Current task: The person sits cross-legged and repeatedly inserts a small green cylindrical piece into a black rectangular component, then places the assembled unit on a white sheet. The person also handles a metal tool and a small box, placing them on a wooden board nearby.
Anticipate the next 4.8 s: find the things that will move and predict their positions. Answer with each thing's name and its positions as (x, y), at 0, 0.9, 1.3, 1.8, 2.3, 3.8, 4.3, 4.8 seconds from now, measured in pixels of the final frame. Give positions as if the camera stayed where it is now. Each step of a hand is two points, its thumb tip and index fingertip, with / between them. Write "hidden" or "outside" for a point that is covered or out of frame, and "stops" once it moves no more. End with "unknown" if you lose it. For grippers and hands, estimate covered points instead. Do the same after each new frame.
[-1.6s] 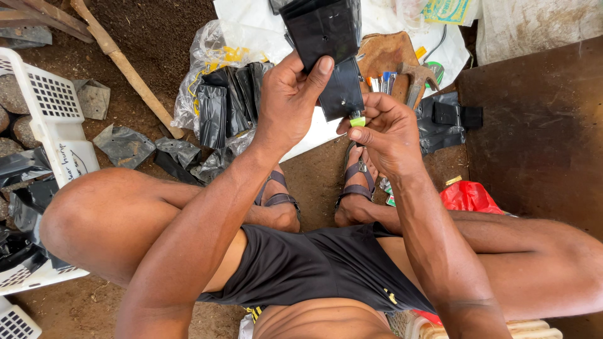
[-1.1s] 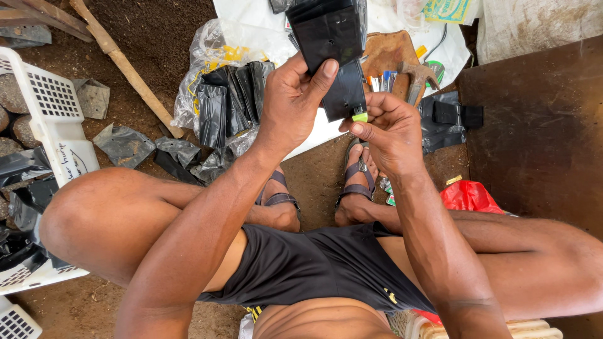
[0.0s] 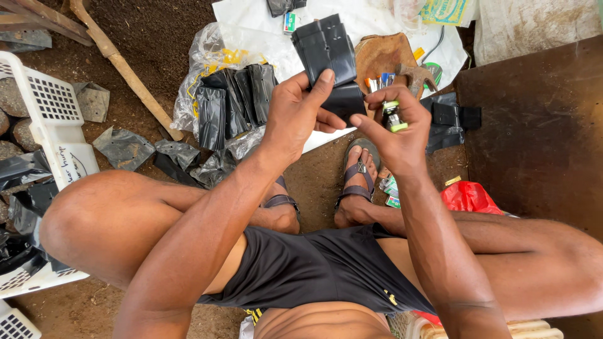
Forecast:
stack of black plastic bags: (330, 64) (317, 49) (323, 50) (330, 54) (334, 57) (331, 69) (327, 64) (316, 52)
small green metal stapler: (393, 117) (365, 122) (355, 118) (357, 117) (358, 116) (394, 117) (397, 116) (364, 120)
left hand: (327, 75)/(337, 89) (315, 57)/(323, 59) (321, 59)/(329, 60) (325, 67)/(335, 62) (330, 72)/(338, 70) (328, 71)/(332, 75) (317, 65)/(330, 73) (304, 46)/(319, 50)
right hand: (357, 119)/(372, 108) (361, 121)/(352, 90) (350, 126)/(352, 104) (351, 124)/(353, 102) (354, 120)/(356, 105) (364, 104)/(366, 114) (365, 115)/(365, 111) (362, 128)/(352, 96)

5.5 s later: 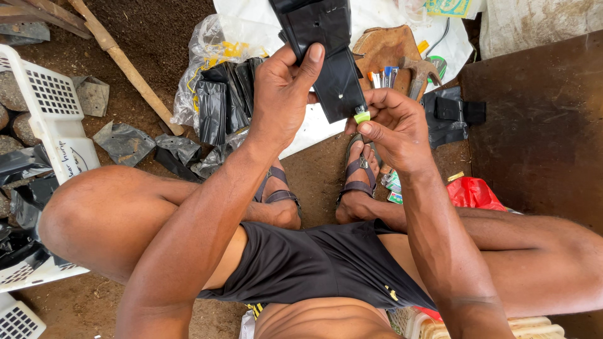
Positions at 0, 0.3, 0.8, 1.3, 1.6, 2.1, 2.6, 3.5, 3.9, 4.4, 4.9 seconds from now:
stack of black plastic bags: (327, 50) (330, 50) (328, 51) (333, 55) (331, 53) (329, 55) (328, 60) (316, 41) (329, 48) (332, 51) (334, 55)
small green metal stapler: (363, 118) (362, 117) (382, 113) (397, 107) (391, 107) (387, 108) (389, 114) (357, 113) (362, 113) (362, 112) (381, 111)
left hand: (317, 52)/(329, 59) (319, 52)/(331, 59) (318, 56)/(331, 57) (330, 68)/(338, 78) (328, 67)/(337, 78) (323, 63)/(338, 72) (322, 60)/(333, 77) (308, 46)/(320, 50) (324, 58)/(334, 57) (326, 60)/(337, 60) (328, 63)/(338, 64)
right hand: (358, 127)/(356, 100) (359, 125)/(356, 101) (351, 129)/(357, 107) (355, 108)/(370, 95) (352, 109)/(368, 104) (351, 113)/(368, 106) (358, 106)/(366, 108) (358, 120)/(351, 90) (358, 119)/(356, 94) (358, 118)/(357, 95) (360, 125)/(360, 102)

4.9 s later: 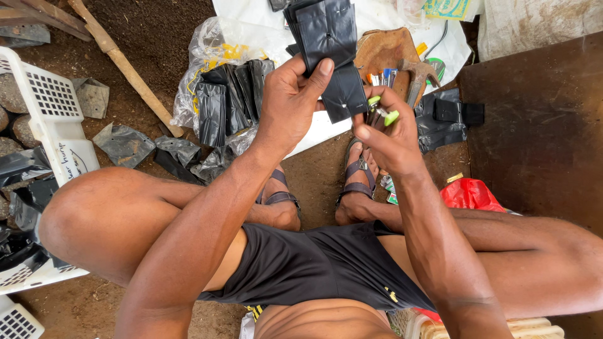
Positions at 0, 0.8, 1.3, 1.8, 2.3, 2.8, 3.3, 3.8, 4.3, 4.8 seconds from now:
stack of black plastic bags: (334, 57) (330, 67) (319, 54) (315, 48) (321, 50) (321, 52) (324, 58) (331, 66) (329, 66) (314, 49)
small green metal stapler: (381, 113) (390, 112) (372, 116) (350, 116) (351, 115) (351, 119) (383, 116) (393, 110) (392, 112) (362, 121)
left hand: (328, 66)/(338, 67) (327, 71)/(333, 84) (319, 58)/(323, 66) (309, 47)/(318, 56) (316, 52)/(322, 65) (317, 55)/(324, 67) (318, 60)/(325, 69) (323, 71)/(336, 84) (326, 68)/(324, 89) (307, 49)/(315, 66)
right hand: (360, 127)/(360, 104) (360, 105)/(363, 108) (371, 113)/(356, 99) (347, 123)/(343, 101) (346, 122)/(345, 101) (349, 127)/(344, 105) (352, 116)/(357, 111) (356, 108)/(367, 98) (363, 99)/(366, 104) (366, 119)/(349, 100)

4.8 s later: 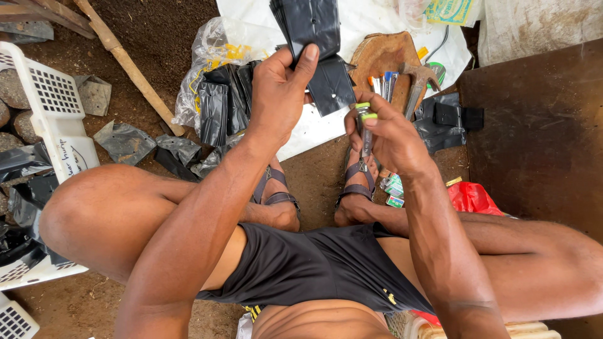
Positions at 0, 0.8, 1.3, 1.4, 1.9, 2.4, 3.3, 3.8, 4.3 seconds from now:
stack of black plastic bags: (319, 50) (333, 54) (336, 56) (336, 57) (338, 58) (332, 53) (332, 76) (316, 102) (320, 86)
small green metal stapler: (366, 122) (357, 115) (357, 114) (357, 114) (357, 114) (351, 120) (364, 92) (338, 109) (342, 104)
left hand: (313, 50)/(320, 67) (327, 58)/(334, 60) (329, 63)/(338, 61) (331, 63)/(338, 64) (335, 65)/(340, 68) (325, 58)/(333, 62) (321, 72)/(329, 83) (311, 91)/(307, 110) (315, 92)/(310, 89)
right hand: (369, 120)/(352, 101) (352, 122)/(350, 99) (353, 122)/(352, 100) (353, 122)/(352, 101) (354, 120)/(354, 105) (351, 130)/(348, 107) (339, 95)/(346, 95) (322, 111)/(326, 112) (329, 99)/(330, 99)

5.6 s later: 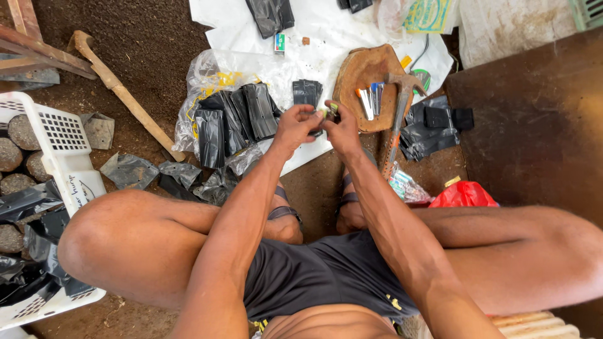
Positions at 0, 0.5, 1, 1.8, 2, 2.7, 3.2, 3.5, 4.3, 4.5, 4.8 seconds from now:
small green metal stapler: (328, 112) (312, 107) (315, 99) (309, 110) (289, 87) (279, 68) (271, 65) (293, 32) (333, 33) stops
small green staple box: (280, 42) (280, 42) (280, 42) (280, 42) (280, 42) (296, 35) (313, 35) (360, 31) (362, 44) (363, 47) (363, 51)
left hand: (322, 112)/(315, 108) (308, 109)/(309, 98) (310, 99)/(312, 89) (308, 96)/(314, 112) (293, 78)/(300, 95) (294, 67)/(289, 73) (288, 63)/(281, 70) (319, 35)/(304, 42) (354, 45)/(342, 42) (353, 48)/(342, 46) (353, 52)/(341, 48)
right hand: (323, 124)/(325, 106) (309, 116)/(312, 101) (311, 104)/(316, 98) (337, 87)/(334, 73) (323, 68)/(318, 57) (293, 46)/(305, 45) (311, 47)/(320, 46) (365, 47)/(365, 29) (376, 50)/(370, 29) (376, 53)/(370, 40) (379, 56)/(372, 45)

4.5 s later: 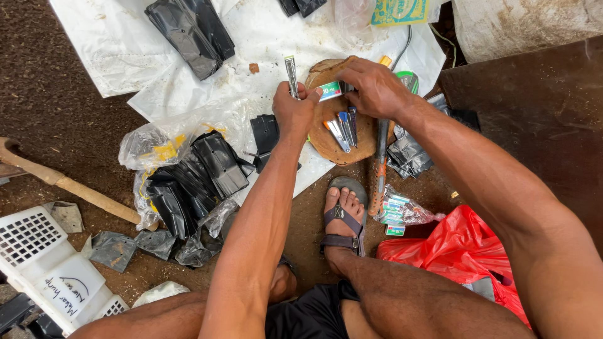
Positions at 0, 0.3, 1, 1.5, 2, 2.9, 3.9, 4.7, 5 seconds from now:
small green metal stapler: (292, 79) (296, 80) (299, 86) (298, 88) (308, 104) (308, 109) (278, 132) (262, 184) (258, 189)
small green staple box: (330, 90) (332, 94) (328, 101) stops
strip of staples: hidden hidden hidden hidden hidden hidden (377, 93) (301, 148) (312, 137)
left hand: (319, 90)/(304, 90) (320, 94)/(305, 92) (323, 105)/(305, 97) (317, 102)/(308, 93) (313, 114)/(311, 116) (312, 107)/(282, 137) (287, 119)/(295, 133) (288, 161)/(289, 190) (263, 184)/(287, 163)
right hand: (349, 95)/(338, 80) (354, 95)/(343, 83) (345, 98)/(354, 96) (349, 96)/(356, 94) (357, 89)/(360, 86) (378, 101)/(376, 91) (364, 96)/(370, 93) (304, 145)/(307, 146) (312, 133)/(318, 135)

